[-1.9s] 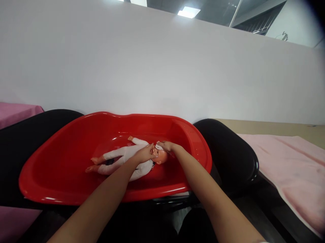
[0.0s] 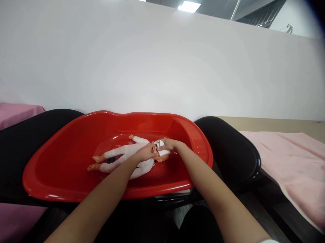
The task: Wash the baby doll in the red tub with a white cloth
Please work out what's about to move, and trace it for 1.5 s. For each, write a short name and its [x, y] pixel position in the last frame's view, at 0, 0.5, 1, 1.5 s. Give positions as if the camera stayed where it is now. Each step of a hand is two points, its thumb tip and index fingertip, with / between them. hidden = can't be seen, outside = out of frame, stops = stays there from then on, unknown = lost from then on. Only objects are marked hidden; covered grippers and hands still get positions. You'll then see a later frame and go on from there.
right hand: [158, 150]/[158, 146] [158, 149]/[158, 147] [157, 143]/[159, 146] [157, 142]/[160, 145]

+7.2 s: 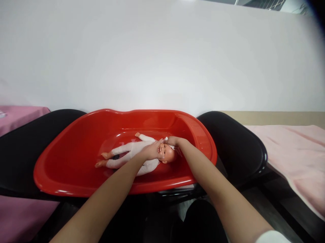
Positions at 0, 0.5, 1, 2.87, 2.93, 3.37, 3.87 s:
white cloth: [170, 143] [168, 143] [166, 140] [172, 134] [172, 132] [171, 130] [164, 137]
left hand: [164, 159]/[165, 140] [164, 158]/[164, 138] [164, 158]/[164, 142] [161, 153]/[160, 145] [161, 153]/[160, 144] [161, 153]/[160, 142] [161, 153]/[160, 146]
right hand: [163, 142]/[164, 146] [162, 143]/[162, 146] [162, 141]/[165, 145] [172, 127]/[174, 130] [174, 125]/[176, 127] [174, 125]/[173, 128] [166, 137]/[167, 138]

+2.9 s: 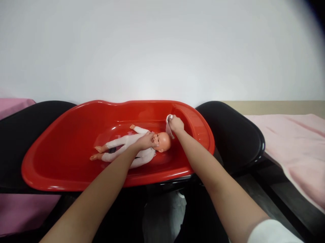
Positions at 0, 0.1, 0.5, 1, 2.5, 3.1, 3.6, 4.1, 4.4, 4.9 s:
white cloth: [169, 126] [169, 124] [169, 122] [161, 129] [165, 141] [172, 144] [168, 142] [165, 141] stops
right hand: [170, 118]/[172, 122] [172, 116]/[174, 119] [172, 117]/[170, 120] [163, 129]/[164, 130] [162, 146]/[157, 138] [170, 149]/[169, 145] unknown

